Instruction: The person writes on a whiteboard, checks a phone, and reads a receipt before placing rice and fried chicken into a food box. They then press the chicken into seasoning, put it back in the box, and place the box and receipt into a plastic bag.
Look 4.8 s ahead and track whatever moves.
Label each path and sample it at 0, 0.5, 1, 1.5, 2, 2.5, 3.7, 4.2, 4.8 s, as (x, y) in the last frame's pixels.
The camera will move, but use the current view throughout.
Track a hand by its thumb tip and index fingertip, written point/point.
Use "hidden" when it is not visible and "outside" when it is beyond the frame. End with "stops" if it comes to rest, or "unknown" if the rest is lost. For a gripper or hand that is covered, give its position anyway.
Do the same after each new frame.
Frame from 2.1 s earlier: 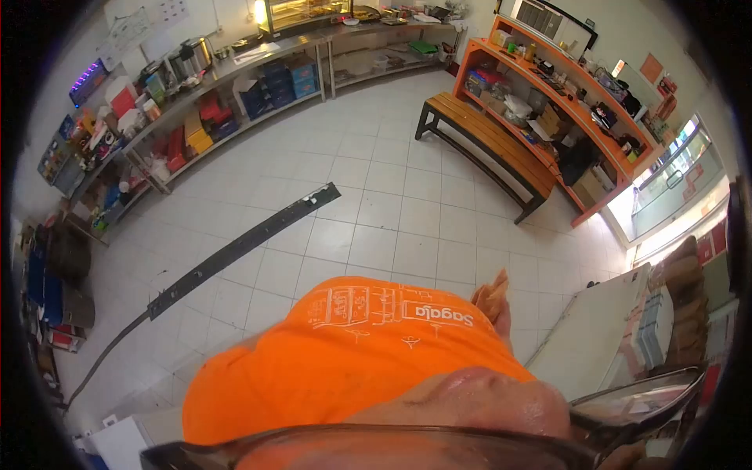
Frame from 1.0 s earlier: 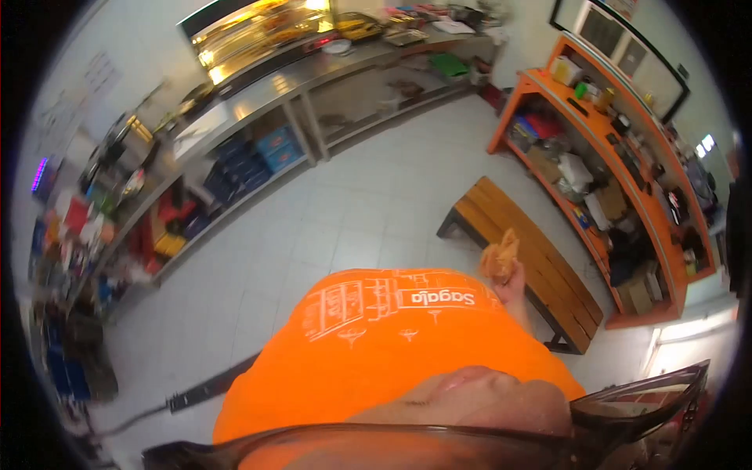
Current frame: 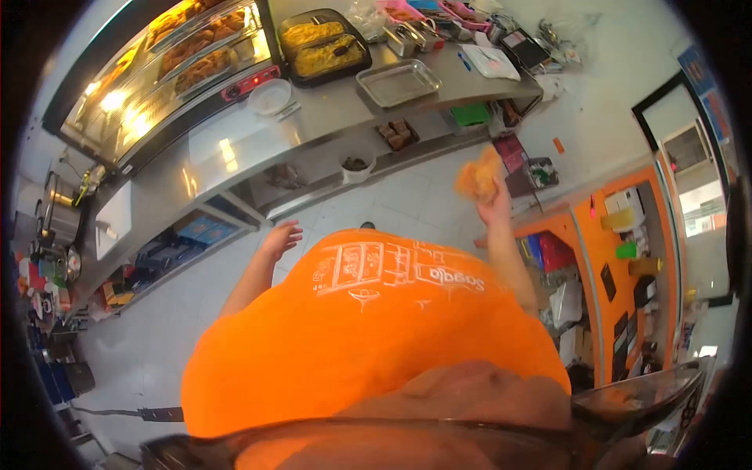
bunch of orange plastic food packets: (478, 176) (397, 85) (444, 102) (482, 141) hidden hidden hidden hidden hidden
shallow stainless steel tray: (398, 83) (400, 87) (462, 102) (488, 136) hidden hidden hidden hidden hidden
white whiteboard marker: hidden hidden hidden hidden hidden hidden hidden (493, 2) (480, 10)
left hand: (293, 226)/(297, 221) (376, 108)/(368, 108) (433, 107)/(427, 107) (443, 80)/(443, 74) (440, 84)/(440, 81) (444, 80)/(448, 77) (461, 41)/(455, 47) (488, 6)/(483, 1) (484, 28)/(482, 31)
right hand: (495, 178)/(488, 167) (403, 76)/(400, 81) (486, 109)/(487, 117) (506, 151)/(503, 156) (441, 150)/(441, 154) (457, 191)/(461, 191) (495, 22)/(494, 22) outside outside/(491, 9)

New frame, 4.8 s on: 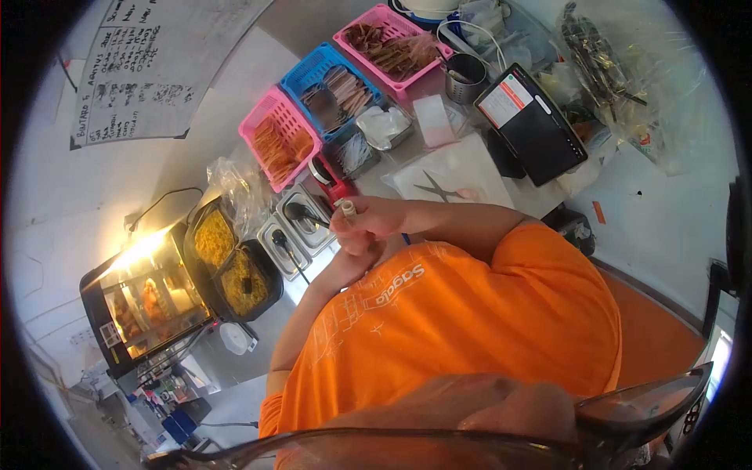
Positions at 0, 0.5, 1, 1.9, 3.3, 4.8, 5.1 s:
white whiteboard marker: (349, 213) (353, 214) (334, 157) outside outside outside outside
whiteboard with handwritten notes: (159, 65) (159, 65) (159, 65) (121, 123) (102, 150) stops
left hand: (380, 245)/(381, 244) (375, 239)/(375, 244) (346, 188)/(347, 191) (165, 201)/(171, 189) (150, 222)/(157, 203) stops
right hand: (333, 223)/(362, 231) (339, 233)/(354, 233) (316, 182)/(319, 181) outside outside outside outside

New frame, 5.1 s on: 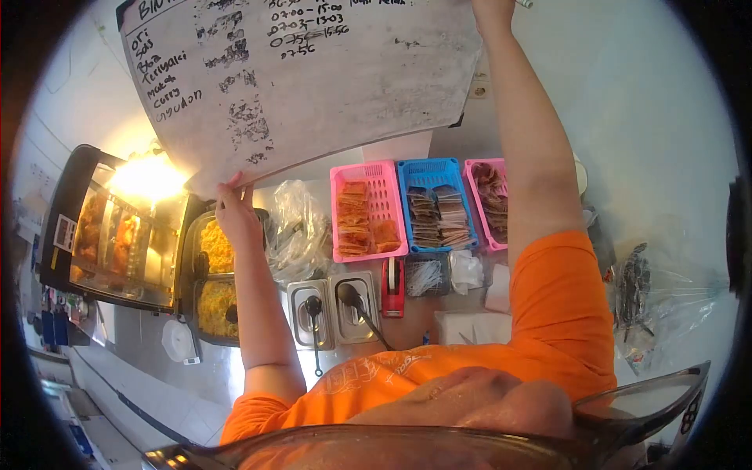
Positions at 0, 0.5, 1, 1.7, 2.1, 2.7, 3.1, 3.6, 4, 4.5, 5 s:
white whiteboard marker: (523, 2) (545, 37) (619, 310) (593, 172) (519, 5) (520, 8) (523, 9) (527, 16) (527, 15) (450, 22) (349, 97)
small black marker cap: hidden hidden hidden hidden hidden hidden hidden hidden hidden (230, 201) (255, 219)
whiteboard with handwritten notes: (300, 70) (307, 69) (315, 62) (307, 60) (299, 59) (293, 63) (295, 63) (293, 61) (293, 62) (320, 61) (321, 70)
left hand: (216, 185)/(238, 175) (218, 186)/(237, 176) (221, 185)/(244, 174) (210, 180)/(231, 170) (210, 178)/(229, 170) (207, 175)/(226, 169) (208, 175)/(226, 169) (208, 176)/(225, 169) (209, 176)/(227, 169) (230, 181)/(251, 176) (252, 198)/(275, 193)
right hand: outside (524, 9)/(523, 6) (602, 311)/(623, 263) (591, 153)/(576, 141) outside outside outside outside outside (407, 6)/(417, 1) (292, 86)/(306, 73)

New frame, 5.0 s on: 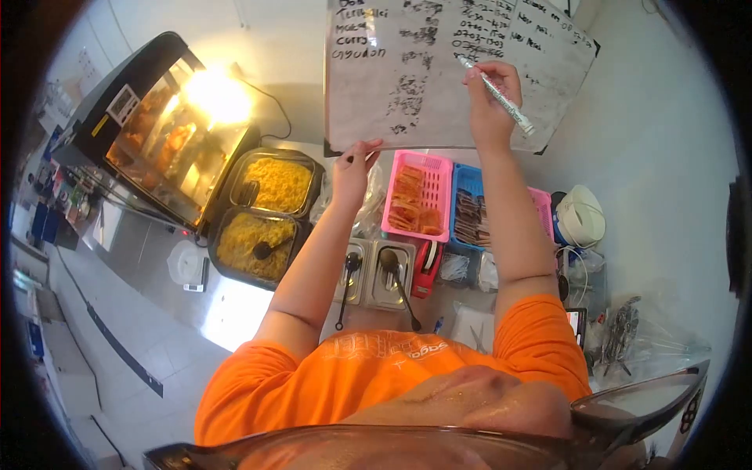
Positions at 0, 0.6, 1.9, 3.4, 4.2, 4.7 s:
white whiteboard marker: (497, 95) (391, 123) (391, 112) (501, 114) (489, 109) (491, 108)
small black marker cap: (350, 159) (369, 177) (375, 177) (370, 173) stops
whiteboard with handwritten notes: (456, 65) (462, 68) (463, 73) (467, 77) (448, 89) (446, 91)
left hand: (356, 139)/(375, 144) (378, 158)/(393, 158) (384, 158)/(398, 163) (379, 155)/(395, 158) stops
right hand: (461, 69)/(472, 65) (361, 105)/(373, 97) (363, 96)/(375, 92) (480, 89)/(490, 89) (469, 86)/(479, 86) (473, 85)/(481, 86)

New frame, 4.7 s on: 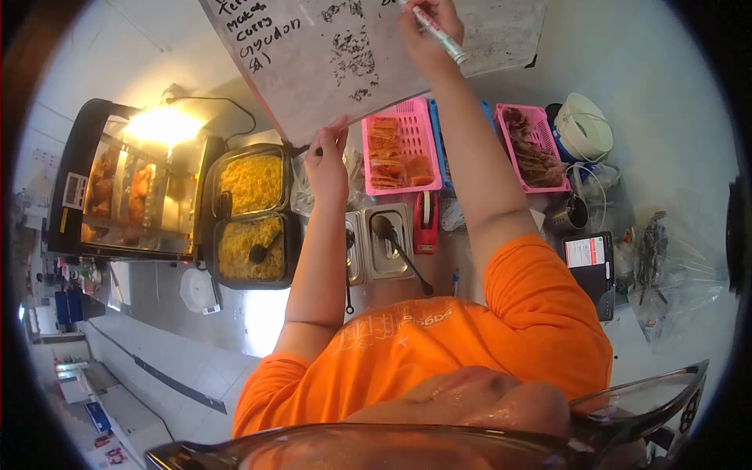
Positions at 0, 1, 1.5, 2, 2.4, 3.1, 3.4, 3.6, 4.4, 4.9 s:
white whiteboard marker: (436, 32) (452, 38) (454, 37) (506, 91) (572, 202) (598, 390) (586, 388) (584, 372) (458, 25) (444, 27)
small black marker cap: (318, 152) (319, 151) (317, 151) (316, 152) (310, 155) hidden hidden hidden (291, 148) (288, 147)
whiteboard with handwritten notes: (376, 29) (378, 36) (382, 37) (375, 28) (390, 1) (353, 46) (347, 43) (316, 25) (283, 18) (256, 40)
left hand: (320, 128)/(341, 123) (319, 128)/(341, 125) (318, 127)/(340, 123) (318, 130)/(340, 126) (315, 131)/(335, 125) (303, 123)/(323, 114) (309, 127)/(328, 117) (306, 124)/(327, 115) (294, 125)/(317, 121) (291, 124)/(313, 118)
right hand: (404, 12)/(414, 10) (422, 12)/(430, 10) (426, 11)/(435, 10) (483, 61)/(485, 51) (558, 199)/(562, 162) (588, 377)/(598, 379) (589, 381)/(589, 385) (589, 366)/(588, 368) (426, 6)/(433, 1) (409, 7)/(418, 2)

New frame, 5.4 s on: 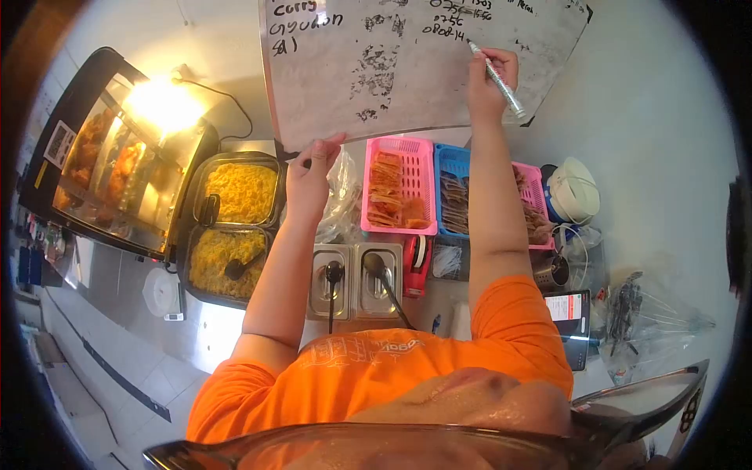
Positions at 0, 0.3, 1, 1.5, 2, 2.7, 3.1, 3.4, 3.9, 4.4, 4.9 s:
white whiteboard marker: (498, 80) (500, 78) (505, 79) (512, 259) outside outside (362, 469) (381, 447) (576, 304) hidden hidden
small black marker cap: (307, 163) (307, 164) (308, 163) (313, 215) (313, 424) outside (310, 444) (459, 381) (569, 291) hidden hidden
whiteboard with handwritten notes: (425, 38) (423, 37) (429, 45) (480, 133) stops
left hand: (318, 139)/(339, 139) (317, 139)/(338, 140) (318, 138)/(338, 139) (332, 206)/(340, 207) (309, 432)/(313, 425) outside/(310, 469) (327, 456)/(329, 444) (354, 418)/(346, 418) (319, 363)/(326, 345) (312, 379)/(313, 376) (368, 450)/(371, 443)
right hand: (472, 53)/(482, 51) (478, 51)/(489, 50) (482, 50)/(492, 49) (495, 234)/(498, 233) outside/(403, 469) outside outside (384, 456)/(392, 453) (578, 302)/(577, 303) (504, 388)/(504, 387) outside

